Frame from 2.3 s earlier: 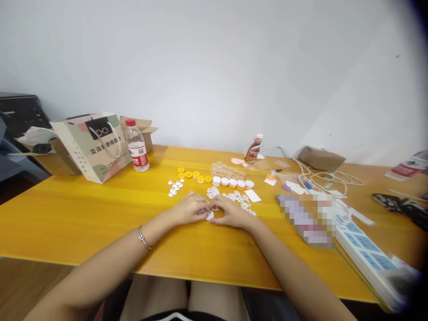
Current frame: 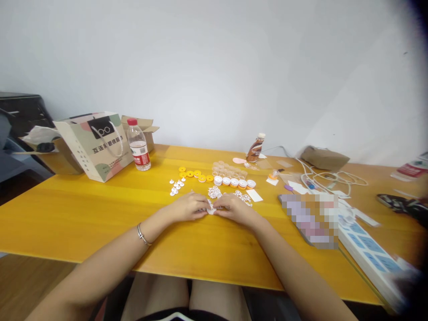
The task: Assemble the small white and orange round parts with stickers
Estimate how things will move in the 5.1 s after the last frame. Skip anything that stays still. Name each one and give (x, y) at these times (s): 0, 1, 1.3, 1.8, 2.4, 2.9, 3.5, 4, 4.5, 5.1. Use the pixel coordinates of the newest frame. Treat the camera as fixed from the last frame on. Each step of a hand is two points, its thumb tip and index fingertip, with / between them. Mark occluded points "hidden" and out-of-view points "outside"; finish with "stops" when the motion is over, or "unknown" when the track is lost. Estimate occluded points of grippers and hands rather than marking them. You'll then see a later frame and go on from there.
large white round disc: (211, 210) (212, 210) (212, 211) (212, 211) (210, 205) (210, 195) stops
left hand: (206, 213)/(211, 211) (207, 214)/(211, 213) (209, 216)/(211, 215) (210, 211)/(211, 212) (212, 205)/(211, 205) (208, 196)/(209, 196) (193, 197)/(194, 198) (195, 200)/(197, 201) (193, 199)/(195, 201) (204, 199)/(205, 197)
right hand: (214, 212)/(212, 212) (214, 212)/(210, 212) (215, 213)/(212, 214) (214, 213)/(215, 216) (214, 207)/(210, 208) (211, 196)/(213, 191) (215, 194)/(216, 190) (212, 197)/(213, 192) (210, 200)/(211, 193) (210, 200)/(212, 193)

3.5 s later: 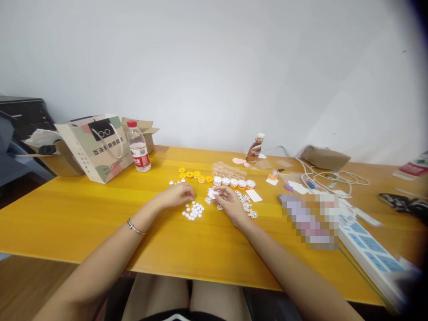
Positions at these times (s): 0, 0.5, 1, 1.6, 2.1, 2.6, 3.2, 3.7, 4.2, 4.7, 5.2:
left hand: (193, 198)/(194, 199) (195, 201)/(197, 202) (193, 199)/(195, 202) (203, 199)/(205, 198) (204, 196)/(205, 197) (206, 198)/(207, 198) (207, 197)/(208, 198) (189, 203)/(191, 203) (189, 206)/(189, 204) (187, 205)/(188, 206) (194, 200)/(196, 200)
right hand: (215, 194)/(215, 191) (211, 197)/(213, 192) (209, 200)/(211, 193) (209, 201)/(211, 193) (209, 200)/(211, 193) (208, 202)/(208, 194) (209, 200)/(211, 193) (214, 197)/(218, 192) stops

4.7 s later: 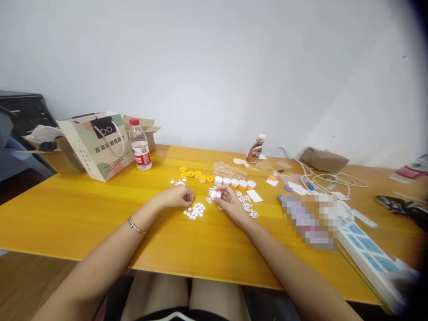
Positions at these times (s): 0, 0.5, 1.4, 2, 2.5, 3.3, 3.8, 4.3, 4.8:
large white round disc: (216, 195) (216, 196) (211, 200) (209, 203) (210, 202) (211, 201) (226, 183) (240, 179) (237, 179)
left hand: (188, 205)/(189, 206) (195, 199)/(197, 200) (208, 199)/(207, 199) (208, 201)/(205, 201) (208, 201)/(205, 200) (209, 199)/(204, 196) (206, 189)/(208, 188) (226, 182)/(227, 177) (225, 181)/(224, 175)
right hand: (215, 197)/(218, 191) (217, 199)/(218, 191) (210, 205)/(211, 196) (208, 206)/(208, 199) (209, 206)/(209, 198) (209, 206)/(209, 198) (226, 187)/(228, 180) (238, 180)/(242, 176) (237, 181)/(241, 176)

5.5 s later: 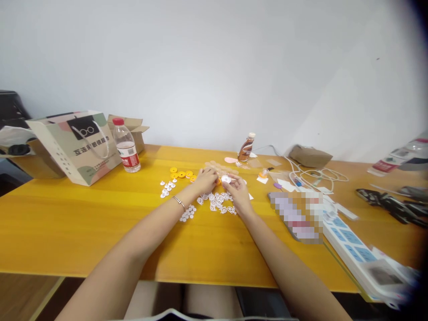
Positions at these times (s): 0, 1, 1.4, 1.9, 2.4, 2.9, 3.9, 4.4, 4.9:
large white round disc: (226, 179) (205, 194) (204, 196) (203, 199) hidden hidden hidden hidden hidden
orange round disc: (218, 182) (200, 191) (200, 195) (199, 197) (202, 211) (207, 228) stops
left hand: (217, 182)/(217, 183) (199, 194)/(202, 187) (202, 199)/(201, 192) (202, 203)/(201, 196) (204, 218)/(208, 210) (207, 221)/(211, 214) (197, 202)/(200, 202) (197, 202)/(198, 202) (196, 201)/(196, 202)
right hand: (224, 181)/(229, 175) (202, 199)/(203, 190) (201, 202)/(202, 192) (202, 204)/(203, 195) (214, 196)/(212, 188) (217, 193)/(218, 195) (216, 206)/(218, 204) (221, 196)/(221, 195) (229, 211)/(232, 208)

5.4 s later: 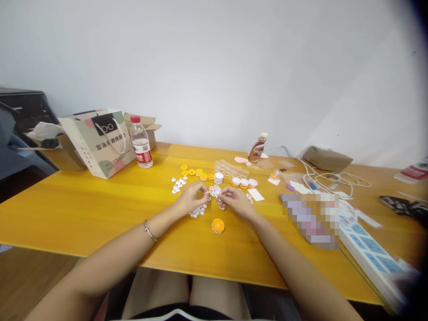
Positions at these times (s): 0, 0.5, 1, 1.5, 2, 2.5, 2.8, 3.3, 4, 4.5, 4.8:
left hand: (206, 195)/(206, 194) (212, 194)/(212, 194) (210, 192)/(211, 193) (210, 193)/(210, 193) (210, 193)/(210, 192) (211, 193)/(211, 192) (211, 194)/(210, 193) (213, 195)/(215, 193) (210, 201)/(211, 203) (207, 191)/(205, 191) (209, 192)/(207, 190)
right hand: (218, 196)/(221, 196) (216, 192)/(216, 193) (214, 194)/(213, 196) (214, 195)/(213, 196) (213, 197)/(214, 197) (213, 198)/(213, 197) (213, 198)/(214, 197) (216, 199)/(214, 192) (220, 191)/(221, 187) (218, 192)/(220, 189) (217, 193)/(219, 190)

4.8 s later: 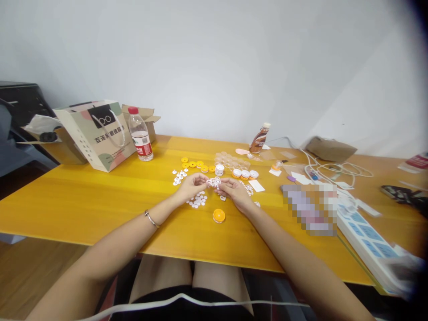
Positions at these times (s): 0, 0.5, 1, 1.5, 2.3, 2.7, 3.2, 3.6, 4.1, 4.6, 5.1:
orange round disc: (219, 215) (219, 215) (219, 215) (219, 215) (219, 215) (219, 215) (219, 215) (215, 206) (217, 203) stops
small white patterned disc: (217, 183) (214, 187) (213, 188) (213, 188) (213, 186) (213, 188) (211, 183) (217, 196) stops
left hand: (211, 184)/(208, 182) (215, 188)/(213, 185) (212, 187)/(215, 184) (212, 187)/(216, 184) (212, 186)/(214, 183) (214, 188)/(213, 186) (212, 184)/(211, 182) (217, 195)/(216, 192) (218, 199)/(217, 199) (218, 200)/(216, 201) (217, 197)/(214, 198)
right hand: (218, 185)/(220, 181) (214, 188)/(216, 186) (214, 187)/(216, 186) (214, 188)/(215, 186) (214, 190)/(216, 186) (213, 192)/(216, 188) (223, 220)/(218, 200) (216, 213)/(213, 201) (215, 207)/(216, 202) stops

